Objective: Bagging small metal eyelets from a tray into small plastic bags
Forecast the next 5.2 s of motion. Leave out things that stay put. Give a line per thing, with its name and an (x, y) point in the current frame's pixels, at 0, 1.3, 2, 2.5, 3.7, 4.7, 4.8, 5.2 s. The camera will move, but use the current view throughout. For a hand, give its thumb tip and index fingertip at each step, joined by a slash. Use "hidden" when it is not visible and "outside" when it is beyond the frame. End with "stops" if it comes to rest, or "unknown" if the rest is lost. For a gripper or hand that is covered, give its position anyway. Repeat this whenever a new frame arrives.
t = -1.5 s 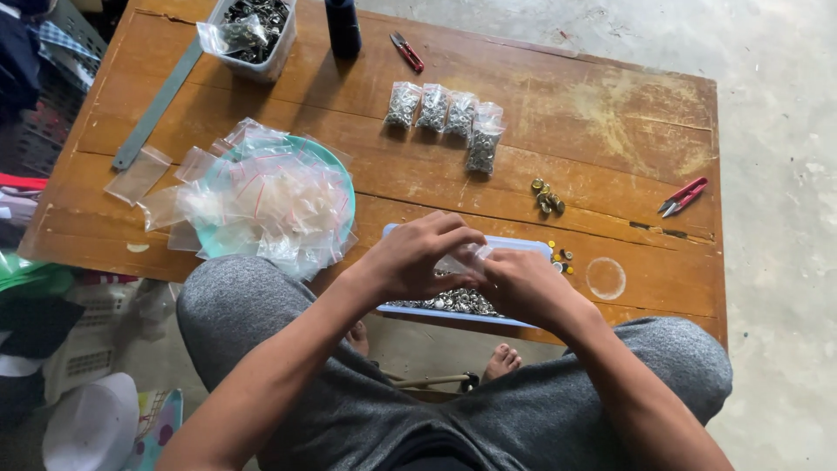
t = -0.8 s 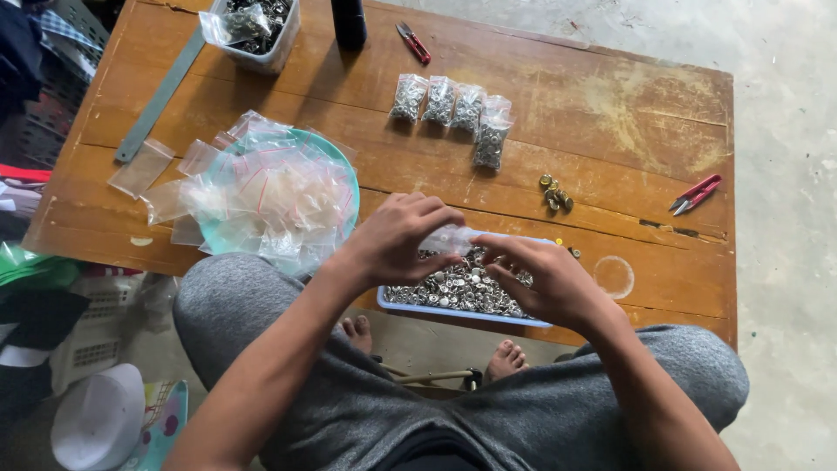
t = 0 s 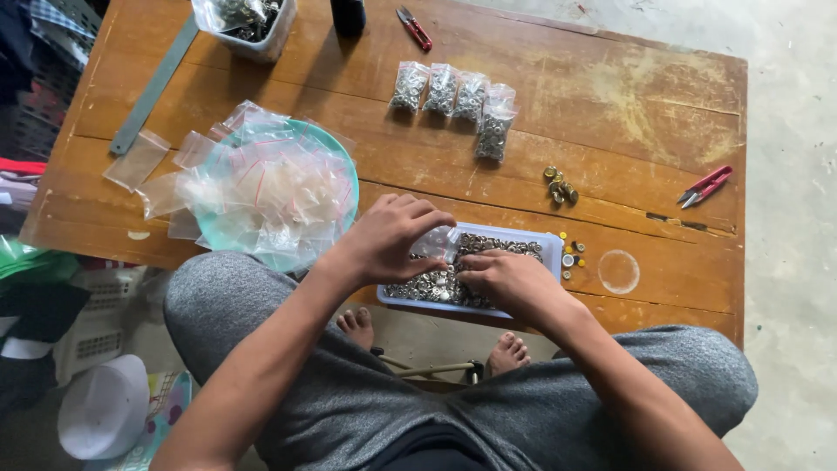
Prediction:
small clear zip bag: (435, 243) (457, 263) (457, 253) (456, 251) (462, 259) (463, 254) stops
left hand: (444, 267)/(451, 223) (466, 285)/(474, 250) (469, 273)/(474, 241) (470, 272)/(479, 227) (467, 279)/(472, 245) (475, 268)/(476, 242) (477, 262)/(477, 232) (471, 267)/(478, 224)
right hand: (475, 280)/(467, 284) (494, 264)/(480, 253) (510, 249)/(492, 240) (482, 280)/(481, 270) (502, 262)/(485, 249) (515, 240)/(495, 228) (513, 249)/(498, 237) (458, 282)/(461, 260)

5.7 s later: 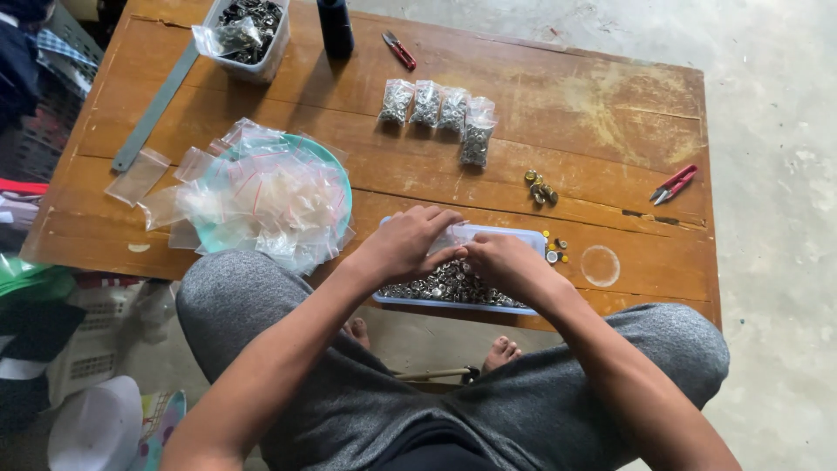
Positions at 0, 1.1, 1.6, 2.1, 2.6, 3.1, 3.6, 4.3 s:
small clear zip bag: (451, 239) (458, 258) (461, 260) (463, 254) (471, 260) (467, 242) (451, 226) (428, 232)
left hand: (460, 251)/(460, 222) (463, 274)/(464, 244) (463, 276)/(464, 250) (467, 270)/(465, 244) (481, 275)/(473, 250) (474, 255)/(473, 230) (457, 243)/(449, 219) (443, 246)/(438, 225)
right hand: (473, 263)/(472, 260) (488, 254)/(483, 252) (482, 255)/(477, 251) (484, 254)/(479, 248) (501, 258)/(477, 252) (491, 274)/(497, 252) (489, 270)/(498, 256) (484, 264)/(473, 250)

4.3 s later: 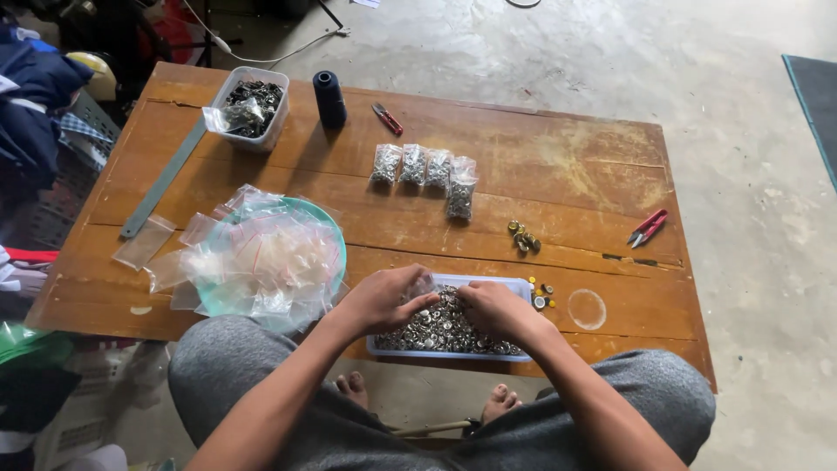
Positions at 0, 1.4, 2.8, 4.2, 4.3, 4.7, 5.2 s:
small clear zip bag: (418, 287) (432, 303) (444, 320) (443, 310) (443, 310) (438, 295) (441, 297)
left hand: (433, 300)/(428, 279) (442, 319)/(442, 295) (458, 333)/(450, 314) (458, 321)/(458, 292) (458, 321)/(458, 290) (452, 309)/(445, 272) (452, 305)/(447, 282)
right hand: (474, 314)/(463, 301) (467, 308)/(462, 301) (464, 316)/(458, 303) (463, 329)/(452, 302) (468, 325)/(455, 307) (467, 304)/(461, 301) (465, 294)/(456, 278)

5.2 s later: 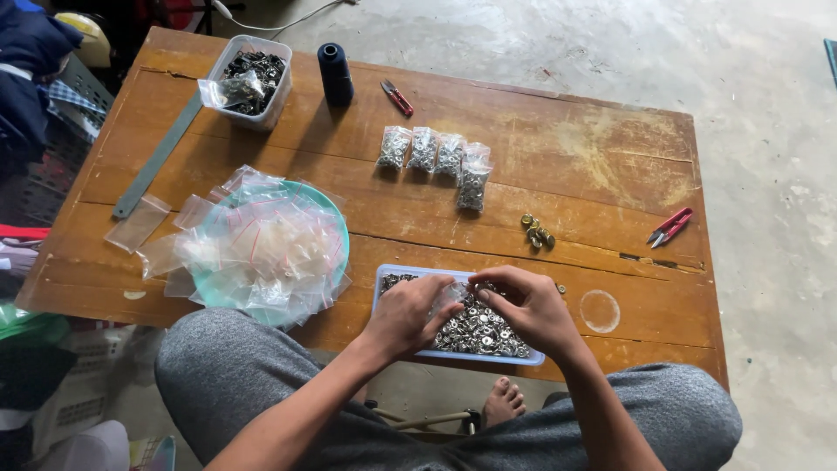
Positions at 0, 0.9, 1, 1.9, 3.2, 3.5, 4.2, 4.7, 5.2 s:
small clear zip bag: (449, 297) (450, 308) (451, 308) (452, 314) (453, 311) (452, 313) (453, 315) (459, 311) (457, 302)
left hand: (460, 306)/(455, 281) (463, 319)/(459, 294) (463, 321)/(459, 296) (465, 326)/(460, 298) (462, 331)/(461, 314) (467, 336)/(463, 324) (467, 342)/(461, 321) (462, 332)/(462, 322) (469, 329)/(473, 288)
right hand: (475, 297)/(466, 279) (479, 303)/(468, 295) (479, 304)/(467, 296) (470, 304)/(461, 299) (474, 311)/(466, 308) (475, 309)/(468, 308) (473, 317)/(466, 317) (481, 309)/(472, 311) (475, 313)/(473, 312)

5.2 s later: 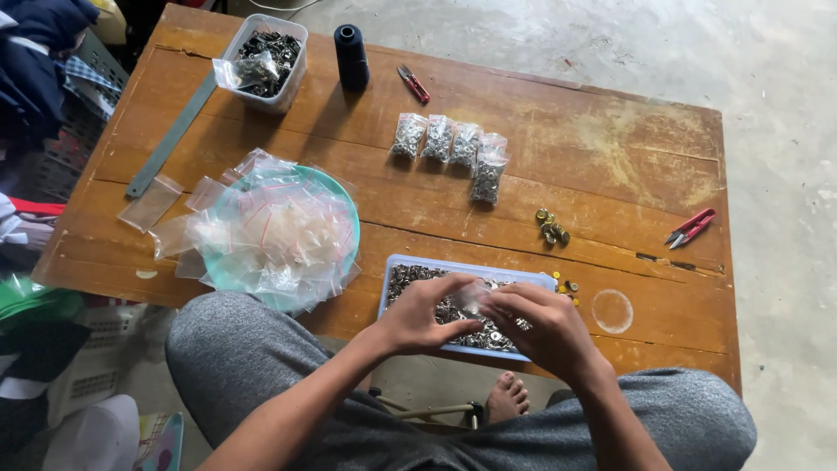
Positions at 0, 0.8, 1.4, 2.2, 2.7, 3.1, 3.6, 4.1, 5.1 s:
small clear zip bag: (468, 297) (454, 292) (457, 297) (446, 296) (451, 296) (452, 297) (454, 298) stops
left hand: (479, 325)/(485, 283) (474, 312)/(470, 273) (477, 312)/(478, 274) (467, 315)/(460, 284) (465, 312)/(462, 281) (465, 312)/(466, 278) (465, 313)/(468, 282) (469, 316)/(468, 287) (468, 318)/(468, 289)
right hand: (486, 309)/(484, 308) (492, 292)/(491, 274) (451, 306)/(445, 300) (473, 308)/(467, 298) (494, 295)/(477, 276) (481, 293)/(471, 283) (482, 296)/(474, 284) (486, 291)/(477, 276) (485, 309)/(483, 304)

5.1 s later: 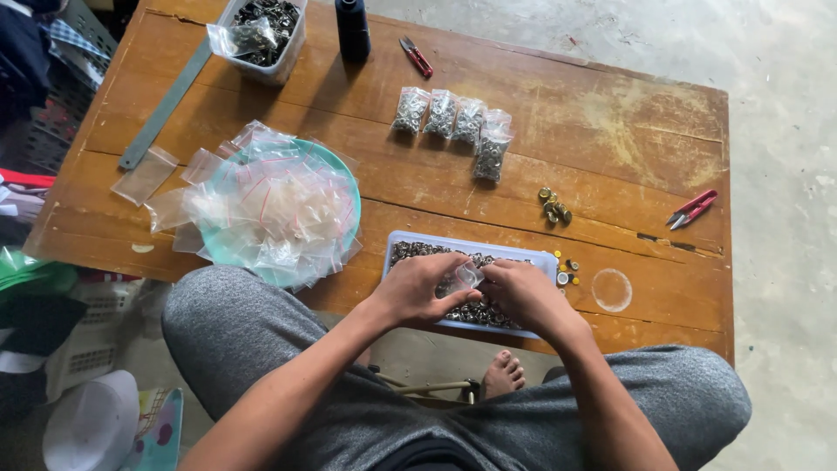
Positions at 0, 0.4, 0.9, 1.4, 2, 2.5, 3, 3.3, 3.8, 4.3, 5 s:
right hand: (487, 288)/(485, 283) (491, 275)/(485, 269) (497, 272)/(486, 262) (499, 266)/(491, 256) (489, 272)/(481, 265) (486, 282)/(475, 273) (485, 280)/(473, 278) (488, 278)/(476, 273) (494, 276)/(479, 268) (485, 281)/(475, 273) (480, 293)/(478, 273)

